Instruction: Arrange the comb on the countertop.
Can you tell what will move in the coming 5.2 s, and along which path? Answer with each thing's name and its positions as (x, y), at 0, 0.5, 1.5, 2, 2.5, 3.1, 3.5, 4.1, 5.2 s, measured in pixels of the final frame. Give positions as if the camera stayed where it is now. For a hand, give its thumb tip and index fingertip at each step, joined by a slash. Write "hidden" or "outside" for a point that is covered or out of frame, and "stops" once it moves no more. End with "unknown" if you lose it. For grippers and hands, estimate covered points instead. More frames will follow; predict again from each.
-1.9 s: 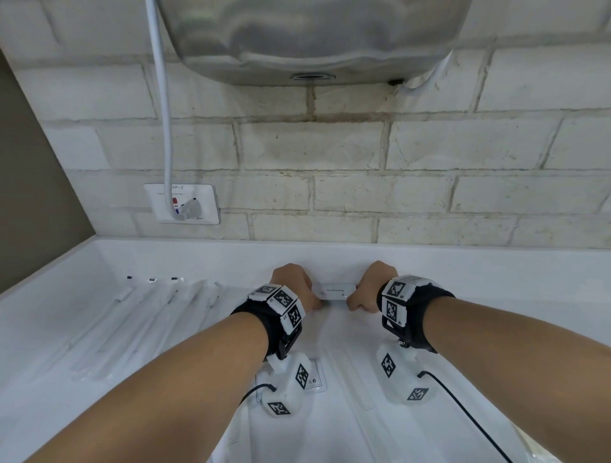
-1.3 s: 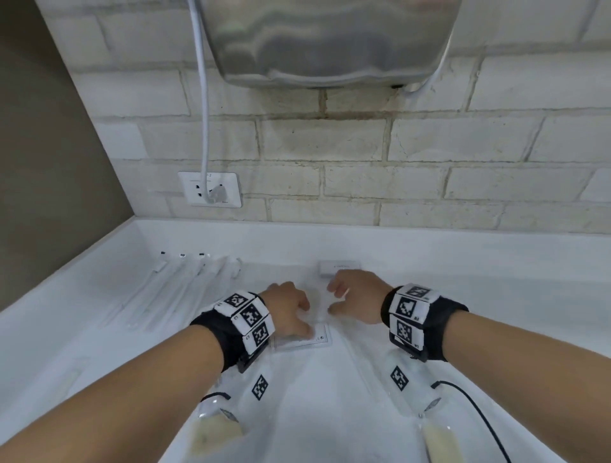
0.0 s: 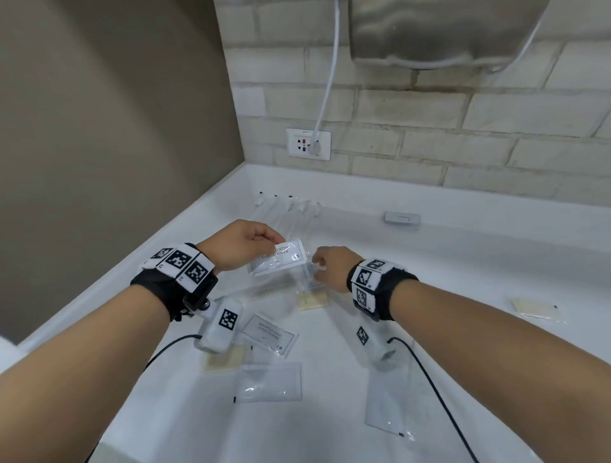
stack of white printed sachets: (279, 258) (241, 280) (248, 284) (250, 303) (255, 294) (266, 304) (272, 309) (311, 328) (304, 313)
white printed sachet: (307, 277) (310, 282) (321, 289) (270, 277) hidden hidden hidden hidden hidden
white printed sachet: (268, 334) (268, 334) (268, 334) (268, 334) (268, 334) (305, 325) (317, 332) hidden hidden
left hand: (272, 247)/(283, 245) (240, 274)/(248, 264) (246, 276)/(253, 265) (253, 288)/(255, 281) (247, 305)/(266, 299) (267, 340)/(268, 325) (277, 340)/(263, 329) (328, 332)/(320, 313) (318, 317)/(313, 295)
right hand: (317, 272)/(316, 262) (311, 306)/(314, 266) (318, 302)/(317, 271) (259, 287)/(269, 279) (272, 411)/(264, 375) (308, 323)/(299, 328) (317, 336)/(309, 332) (322, 316)/(340, 304) (360, 297)/(375, 297)

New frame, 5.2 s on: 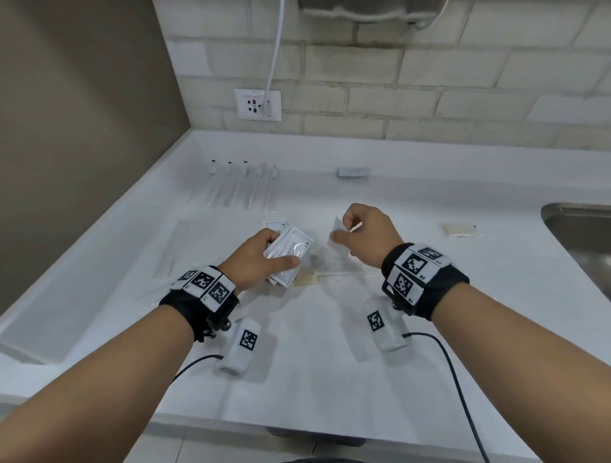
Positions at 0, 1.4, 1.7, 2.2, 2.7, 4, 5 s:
stack of white printed sachets: (288, 253) (273, 266) (274, 272) (283, 274) (313, 290) (308, 298) (298, 296)
left hand: (299, 257)/(290, 242) (277, 250)/(298, 248) (282, 227)/(304, 254) (284, 268)/(299, 265) (308, 289)/(318, 288) (291, 317)/(302, 271) (279, 304)/(278, 292)
right hand: (334, 234)/(347, 230) (295, 255)/(293, 226) (295, 256)/(276, 242) (287, 268)/(284, 236) (321, 310)/(312, 273) (320, 311)/(323, 295) (314, 298)/(312, 282)

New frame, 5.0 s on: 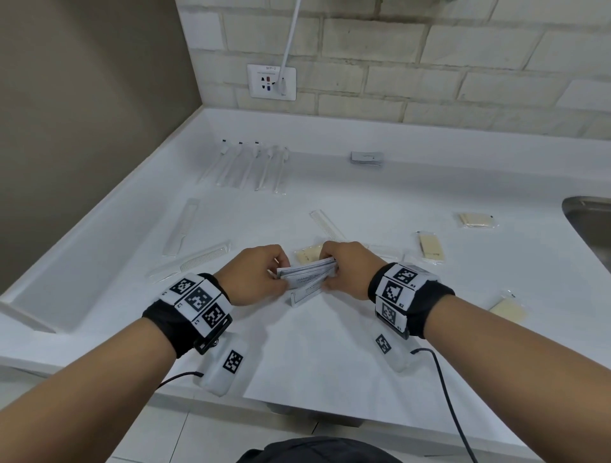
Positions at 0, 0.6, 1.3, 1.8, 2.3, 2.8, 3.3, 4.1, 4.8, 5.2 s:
stack of white printed sachets: (307, 278) (303, 273) (298, 267) (293, 263) (297, 274) (301, 278) (308, 273) (312, 276) (305, 266) (309, 262)
left hand: (288, 285)/(287, 274) (282, 253)/(284, 265) (280, 262)/(276, 251) (274, 258)/(270, 248) (288, 274)/(295, 263) (299, 271)/(304, 243) (304, 291)/(313, 216) (311, 285)/(307, 273) (297, 270)/(296, 268) (302, 269)/(301, 267)
right hand: (324, 281)/(322, 265) (318, 279)/(320, 250) (322, 284)/(325, 258) (320, 283)/(323, 258) (317, 277)/(318, 255) (319, 289)/(320, 271) (327, 281)/(330, 278) (324, 284)/(320, 266) (377, 269)/(365, 257) (348, 289)/(350, 275)

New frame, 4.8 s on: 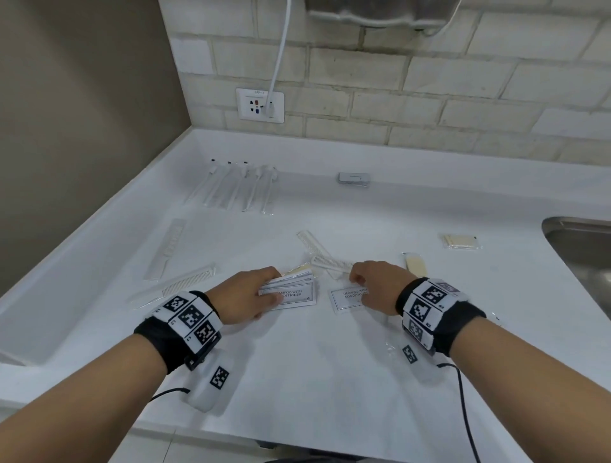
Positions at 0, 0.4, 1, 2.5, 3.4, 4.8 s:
stack of white printed sachets: (290, 290) (295, 286) (296, 293) (299, 302) (296, 280) (307, 243)
left hand: (283, 295)/(282, 292) (287, 294)/(286, 292) (288, 302)/(290, 289) (287, 310)/(287, 294) (284, 291)/(285, 281) (297, 260)/(305, 229)
right hand: (363, 293)/(351, 280) (334, 314)/(336, 300) (303, 320)/(302, 268) (310, 312)/(308, 297) (307, 292)/(307, 282) (295, 244)/(297, 244)

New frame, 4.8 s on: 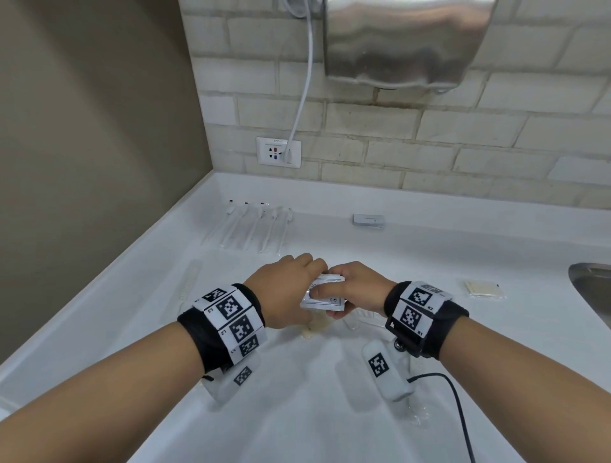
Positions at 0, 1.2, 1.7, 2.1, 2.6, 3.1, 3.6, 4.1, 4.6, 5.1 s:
stack of white printed sachets: (324, 293) hidden hidden hidden hidden hidden (326, 218) (326, 218) hidden hidden

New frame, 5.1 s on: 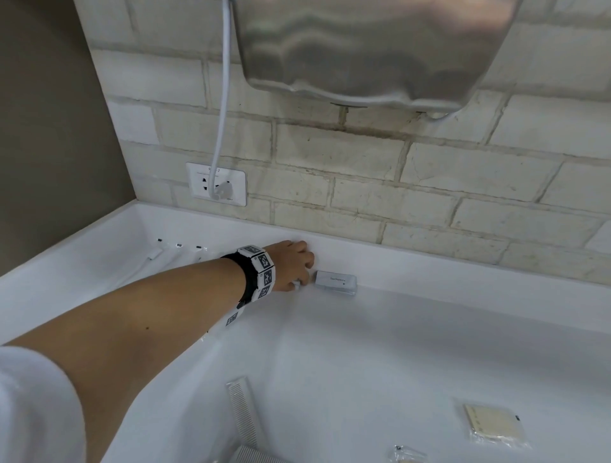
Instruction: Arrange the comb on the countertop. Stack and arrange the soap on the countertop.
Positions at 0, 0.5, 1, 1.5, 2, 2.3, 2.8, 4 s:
white comb in clear wrapper: (247, 417) (247, 417) (247, 417) (247, 417) (247, 417) (223, 428) (166, 453) hidden
white comb in clear wrapper: (258, 456) (258, 456) (258, 456) (258, 456) (258, 456) (258, 456) outside (122, 444)

